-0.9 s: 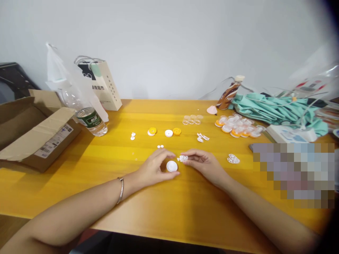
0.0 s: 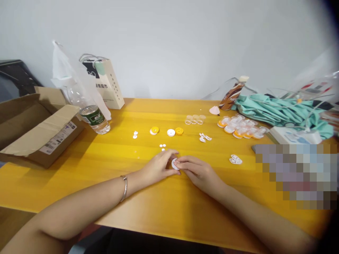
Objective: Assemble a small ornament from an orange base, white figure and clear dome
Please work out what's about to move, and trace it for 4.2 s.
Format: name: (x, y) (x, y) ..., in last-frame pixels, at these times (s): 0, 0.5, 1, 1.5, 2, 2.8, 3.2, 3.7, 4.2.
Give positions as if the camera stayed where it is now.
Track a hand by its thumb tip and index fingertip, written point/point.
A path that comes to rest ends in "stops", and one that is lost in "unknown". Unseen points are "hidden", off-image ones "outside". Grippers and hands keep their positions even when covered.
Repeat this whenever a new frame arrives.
small white patterned figure: (181, 162) (180, 163) (179, 165) (179, 163) (176, 154) (183, 151) (181, 153) (181, 156) (180, 157)
white round base insert: (175, 164) (176, 164) (178, 165) (178, 165) (177, 159) (181, 159) (182, 160) (181, 161) (181, 164)
orange round base: hidden hidden hidden hidden (177, 163) (181, 163) (181, 165) (181, 165) (180, 169)
left hand: (181, 173)/(180, 156) (181, 173)/(180, 156) (181, 173)/(182, 158) (180, 173)/(182, 157) (179, 166)/(175, 153) (177, 166)/(178, 155) (176, 167)/(181, 159) (177, 165)/(177, 155) (179, 167)/(183, 158)
right hand: (183, 167)/(175, 168) (182, 165)/(174, 165) (185, 165)/(176, 165) (183, 171)/(180, 156) (179, 167)/(179, 162) (187, 156)/(179, 158) (184, 162)/(179, 158) (181, 169)/(177, 156) (181, 171)/(176, 159)

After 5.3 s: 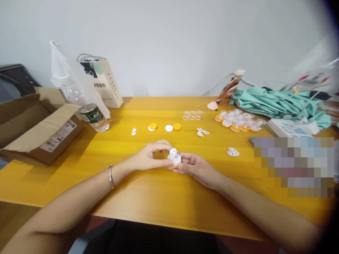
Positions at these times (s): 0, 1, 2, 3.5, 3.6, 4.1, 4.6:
small white patterned figure: (173, 153) (171, 154) (167, 149) (174, 162) (175, 163) (174, 162) hidden
white round base insert: (175, 160) (176, 157) (181, 150) (176, 154) (177, 154) (177, 154) (179, 157)
orange round base: (175, 165) (179, 159) (182, 154) (181, 159) (181, 160) (180, 159) (180, 163)
left hand: (173, 164)/(177, 156) (174, 162)/(179, 152) (169, 151)/(171, 150) (172, 155)/(178, 146) (173, 154)/(178, 146) (173, 155)/(178, 147) (175, 161)/(181, 151)
right hand: (178, 166)/(171, 158) (177, 163)/(178, 155) (183, 155)/(179, 145) (185, 163)/(182, 155) (184, 162)/(183, 156) (182, 162)/(183, 156) (182, 164)/(183, 159)

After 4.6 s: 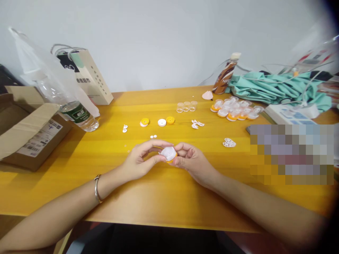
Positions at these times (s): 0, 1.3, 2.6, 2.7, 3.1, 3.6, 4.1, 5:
white round base insert: (168, 153) (167, 157) (153, 161) (154, 160) (158, 165) (153, 163) (150, 147) (163, 146)
orange round base: (171, 159) (170, 160) (169, 154) (169, 155) (168, 159) (168, 156) (169, 154) (171, 152)
left hand: (164, 157)/(170, 146) (163, 164)/(175, 151) (164, 158)/(168, 153) (164, 158)/(168, 154) (164, 161)/(166, 157) (163, 161)/(167, 160) (154, 145)/(162, 139) (162, 150)/(169, 141)
right hand: (172, 160)/(174, 154) (170, 164)/(174, 153) (169, 154)/(167, 149) (168, 155)/(167, 150) (167, 159)/(165, 153) (169, 156)/(166, 150) (169, 161)/(166, 148) (170, 159)/(168, 147)

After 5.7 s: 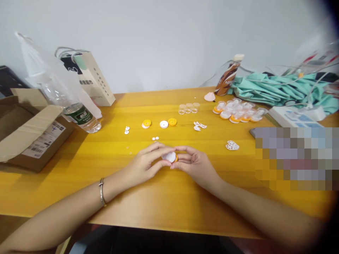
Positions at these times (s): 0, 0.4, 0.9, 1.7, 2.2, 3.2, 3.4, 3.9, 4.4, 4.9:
small white patterned figure: (164, 158) (164, 158) (164, 158) (164, 158) (164, 158) (164, 158) (164, 158) (164, 158) (164, 158) (161, 151)
white round base insert: (169, 157) (170, 159) (171, 162) (170, 161) (170, 156) (170, 155) (172, 158) (172, 160) (175, 146) (175, 147)
left hand: (168, 162)/(177, 149) (170, 165)/(179, 153) (170, 169)/(178, 156) (170, 168)/(178, 153) (168, 159)/(177, 151) (167, 162)/(175, 149) (168, 163)/(177, 150) (168, 165)/(179, 152) (169, 163)/(173, 142) (165, 156)/(167, 150)
right hand: (171, 165)/(172, 152) (171, 166)/(178, 155) (172, 167)/(179, 158) (172, 166)/(169, 157) (172, 164)/(168, 155) (173, 165)/(170, 151) (173, 165)/(168, 151) (173, 165)/(167, 150) (179, 149)/(175, 137) (178, 150)/(174, 139)

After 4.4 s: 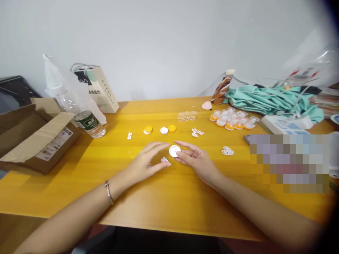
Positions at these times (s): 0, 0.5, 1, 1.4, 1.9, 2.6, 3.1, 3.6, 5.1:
small white patterned figure: (165, 161) (161, 155) (166, 158) (170, 158) (171, 158) (170, 156) (177, 146) (178, 143) (171, 152)
white round base insert: (174, 151) (174, 151) (172, 157) (171, 159) (172, 159) (170, 156) (177, 147) (178, 147) (173, 156)
clear plastic dome: (181, 117) (181, 117) (181, 117) (181, 117) (181, 117) (181, 117) (181, 117) (169, 119) (170, 150)
left hand: (169, 166)/(172, 147) (164, 160)/(166, 154) (167, 162)/(172, 155) (165, 164)/(169, 163) (167, 166)/(171, 162) (167, 166)/(173, 154) (185, 118)/(180, 113) (171, 122)/(169, 115) (171, 153)/(168, 149)
right hand: (178, 153)/(174, 142) (176, 155)/(173, 145) (173, 161)/(168, 150) (172, 163)/(168, 153) (171, 163)/(167, 153) (170, 163)/(168, 150) (176, 152)/(177, 141) (178, 150)/(177, 140) (170, 163)/(168, 152)

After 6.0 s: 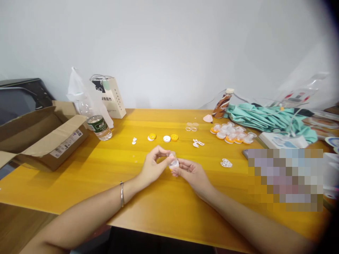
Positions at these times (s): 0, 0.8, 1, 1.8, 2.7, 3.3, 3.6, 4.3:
left hand: (174, 158)/(169, 156) (174, 161)/(168, 157) (170, 157)/(169, 156) (173, 160)/(168, 158) (175, 161)/(170, 157) (169, 154)/(176, 148) (173, 160)/(176, 152) (174, 160)/(177, 152)
right hand: (172, 169)/(169, 162) (171, 171)/(169, 161) (172, 169)/(169, 163) (172, 171)/(168, 165) (172, 170)/(170, 164) (176, 166)/(173, 168) (174, 169)/(171, 167) (173, 170)/(170, 166)

